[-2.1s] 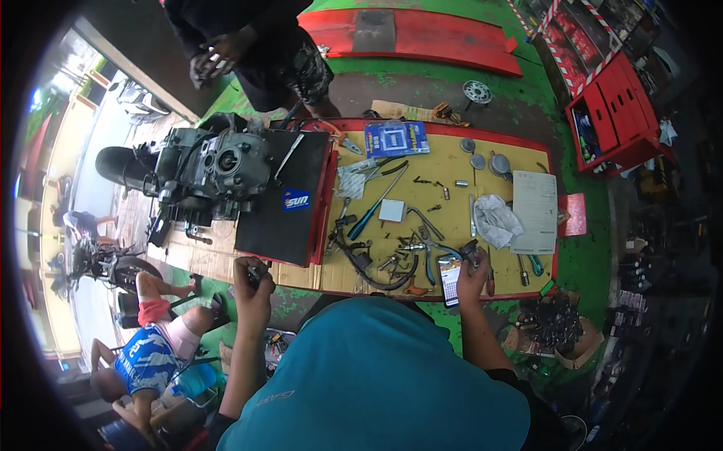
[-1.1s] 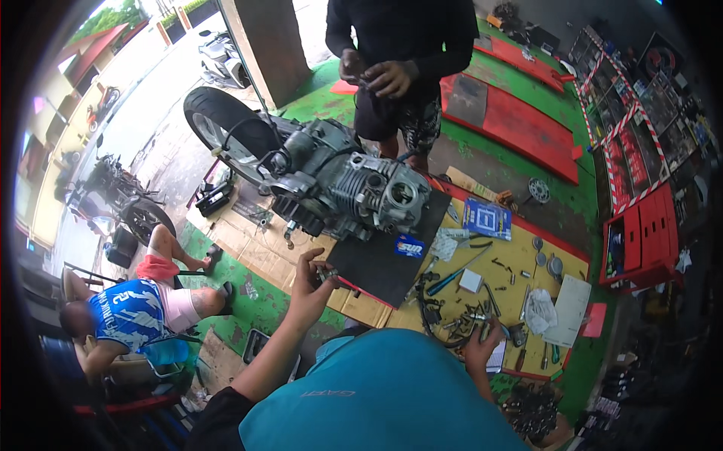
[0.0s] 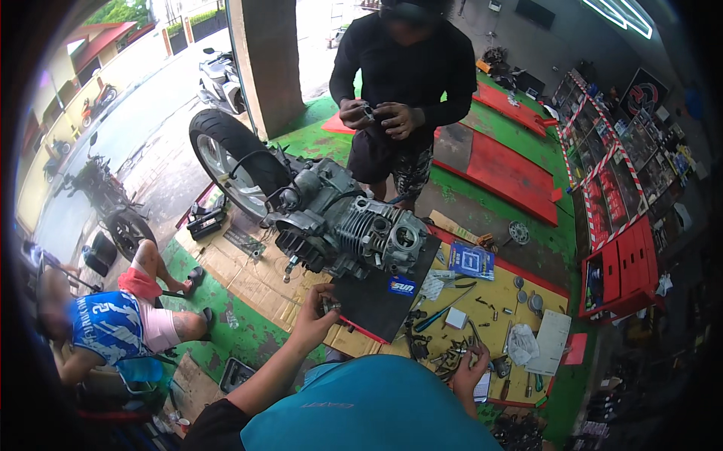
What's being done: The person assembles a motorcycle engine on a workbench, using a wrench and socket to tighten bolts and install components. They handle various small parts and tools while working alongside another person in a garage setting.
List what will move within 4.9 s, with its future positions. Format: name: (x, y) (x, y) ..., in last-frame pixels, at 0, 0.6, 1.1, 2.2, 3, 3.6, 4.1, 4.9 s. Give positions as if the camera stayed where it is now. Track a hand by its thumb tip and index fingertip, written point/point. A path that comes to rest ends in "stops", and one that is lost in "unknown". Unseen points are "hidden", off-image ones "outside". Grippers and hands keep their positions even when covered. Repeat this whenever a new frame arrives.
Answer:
small grey metal chain tensioner: (330, 306) (332, 305) (344, 302) (342, 300) (348, 307) (393, 323) (449, 338) (455, 346)
left hand: (339, 311)/(334, 287) (340, 310)/(338, 287) (350, 312)/(352, 290) (348, 311)/(354, 293) (353, 316)/(358, 295) (390, 332)/(396, 314) (439, 351)/(439, 323) (444, 358)/(450, 330)
right hand: (470, 354)/(480, 343) (492, 339)/(505, 329) (492, 341)/(506, 331) (481, 341)/(494, 332) (473, 346)/(487, 337) (456, 354)/(468, 342) (440, 359)/(464, 324) (451, 354)/(468, 336)

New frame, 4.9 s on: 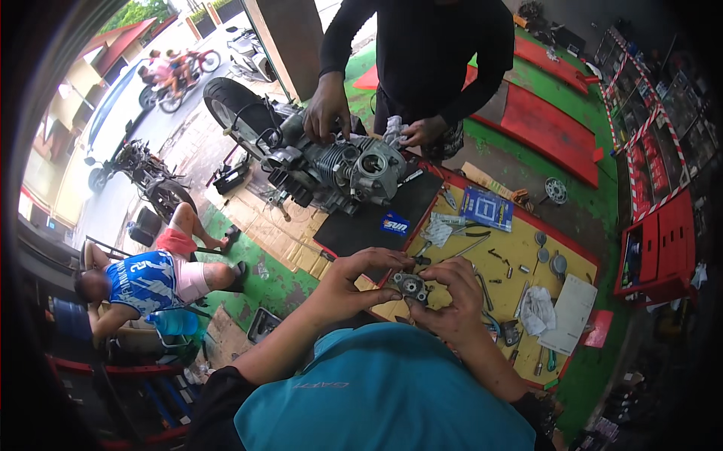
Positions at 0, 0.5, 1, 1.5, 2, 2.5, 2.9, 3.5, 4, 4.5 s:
small grey metal chain tensioner: (411, 286) (392, 269) (361, 252) (353, 243) (346, 238) (357, 232) (440, 251) (457, 273) (458, 287) (445, 287)
left hand: (398, 299)/(403, 264) (374, 274)/(385, 254) (346, 255)/(357, 236) (340, 254)/(350, 231) (338, 252)/(346, 227) (344, 242)/(357, 216) (320, 184)/(325, 162) (326, 143)/(331, 132) (346, 171)/(349, 161) (343, 176)/(345, 164)
right hand: (411, 296)/(425, 275) (393, 282)/(407, 261) (363, 266)/(375, 245) (349, 255)/(360, 228) (348, 255)/(355, 223) (359, 252)/(369, 224) (427, 262)/(442, 243) (443, 280)/(458, 267) (446, 289)/(462, 278) (430, 290)/(449, 279)

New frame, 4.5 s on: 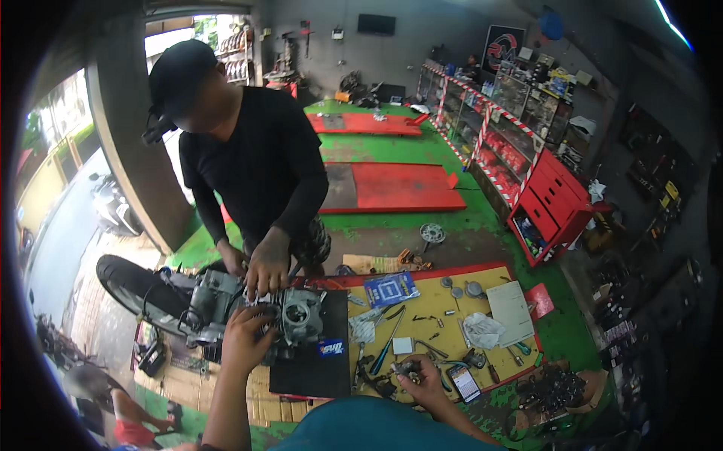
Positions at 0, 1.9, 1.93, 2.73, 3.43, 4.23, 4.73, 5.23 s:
small grey metal chain tensioner: (406, 369) (396, 371) (398, 371) (394, 359) (373, 340) (251, 290) (243, 272) (263, 267)
left hand: (274, 331)/(270, 320) (309, 382)/(297, 338) (309, 383)/(296, 339) (309, 384)/(295, 341) (233, 338)/(224, 310) (233, 303)/(232, 284) (240, 300)/(242, 285) (241, 302)/(244, 286)
right hand: (396, 378)/(404, 362) (393, 376)/(400, 359) (391, 377)/(398, 360) (382, 370)/(388, 351) (365, 352)/(368, 329) (256, 299)/(248, 283) (246, 282)/(241, 267) (266, 278)/(260, 261)

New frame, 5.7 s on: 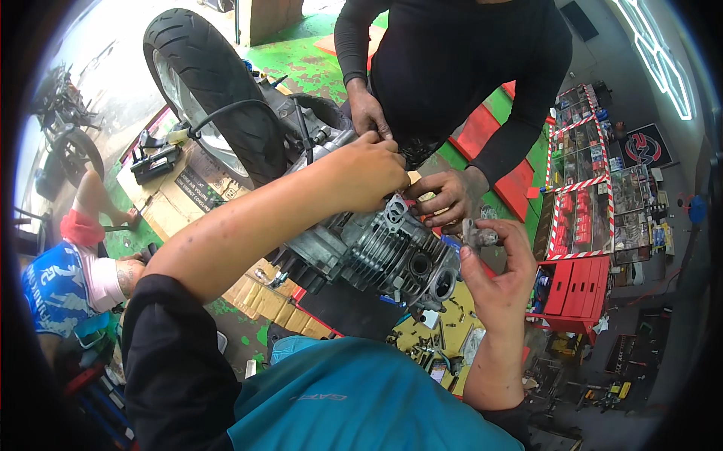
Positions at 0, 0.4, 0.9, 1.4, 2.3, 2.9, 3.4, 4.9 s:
small grey metal chain tensioner: (479, 236) (463, 258) (458, 263) (455, 262) (451, 266) (451, 267) (454, 272) (455, 277)
left hand: (374, 202)/(396, 187) (377, 206)/(402, 197) (377, 217)/(395, 204) (370, 221)/(398, 207) (371, 224)/(392, 207) (374, 227)/(400, 217) (385, 226)/(415, 212) (372, 218)/(399, 214)
right hand: (466, 254)/(482, 227) (453, 274)/(468, 250) (448, 276)/(463, 253) (445, 277)/(460, 254) (440, 280)/(456, 259) (439, 280)/(456, 260) (444, 285)/(460, 264) (446, 291)/(463, 271)

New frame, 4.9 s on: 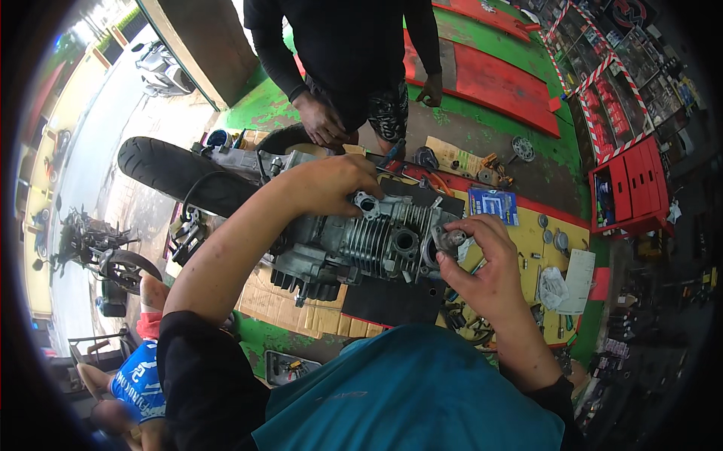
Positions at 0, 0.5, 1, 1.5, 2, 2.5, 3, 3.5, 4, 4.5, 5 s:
small grey metal chain tensioner: (447, 239) (449, 239) (406, 220) (383, 193) (377, 193) (379, 194) (372, 193) hidden hidden hidden hidden
left hand: (354, 214)/(379, 198) (353, 214)/(379, 202) (354, 214)/(378, 201) (352, 199)/(374, 185) (356, 197)/(375, 183) (360, 198)/(376, 183) (354, 201)/(379, 179) (336, 206)/(362, 191) (332, 200)/(354, 191) stops
right hand: (444, 257)/(453, 230) (445, 257)/(453, 229) (403, 236)/(409, 206) (378, 209)/(387, 183) (373, 207)/(380, 182) (374, 210)/(381, 185) (500, 236)/(511, 217) (520, 342)/(522, 341) (479, 338)/(481, 338) (480, 336)/(485, 333) (463, 334)/(471, 325)

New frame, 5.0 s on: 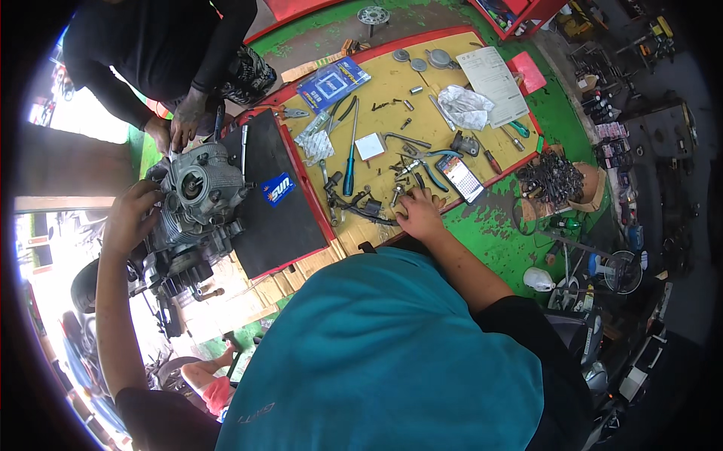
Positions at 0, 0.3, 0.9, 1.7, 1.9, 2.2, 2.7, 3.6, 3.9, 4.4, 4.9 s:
long dark bolt: (381, 106) (381, 106) (381, 106) (381, 106) (381, 106) (379, 110) (390, 109) (389, 162) (379, 141) (374, 112) (373, 117)
dark metal bolt: hidden (413, 197) (442, 169) (413, 139) hidden hidden hidden (391, 172) (408, 128) (388, 119) (390, 115)
left hand: (151, 213)/(156, 198) (152, 214)/(158, 197) (148, 212)/(155, 183) (116, 245)/(103, 228) (140, 302)/(125, 295) (197, 356)/(181, 351) (254, 314)/(251, 308) (384, 175)/(380, 165) (375, 150)/(373, 145) (373, 121)/(368, 117) (371, 125)/(372, 120)
right hand: (400, 215)/(402, 201) (410, 203)/(414, 188) (432, 168)/(437, 161) (409, 141)/(412, 133) (399, 117)/(400, 106) (390, 112)/(384, 107) (385, 119)/(385, 117) (395, 169)/(388, 167) (409, 122)/(403, 121) (389, 117)/(388, 114) (395, 118)/(389, 112)

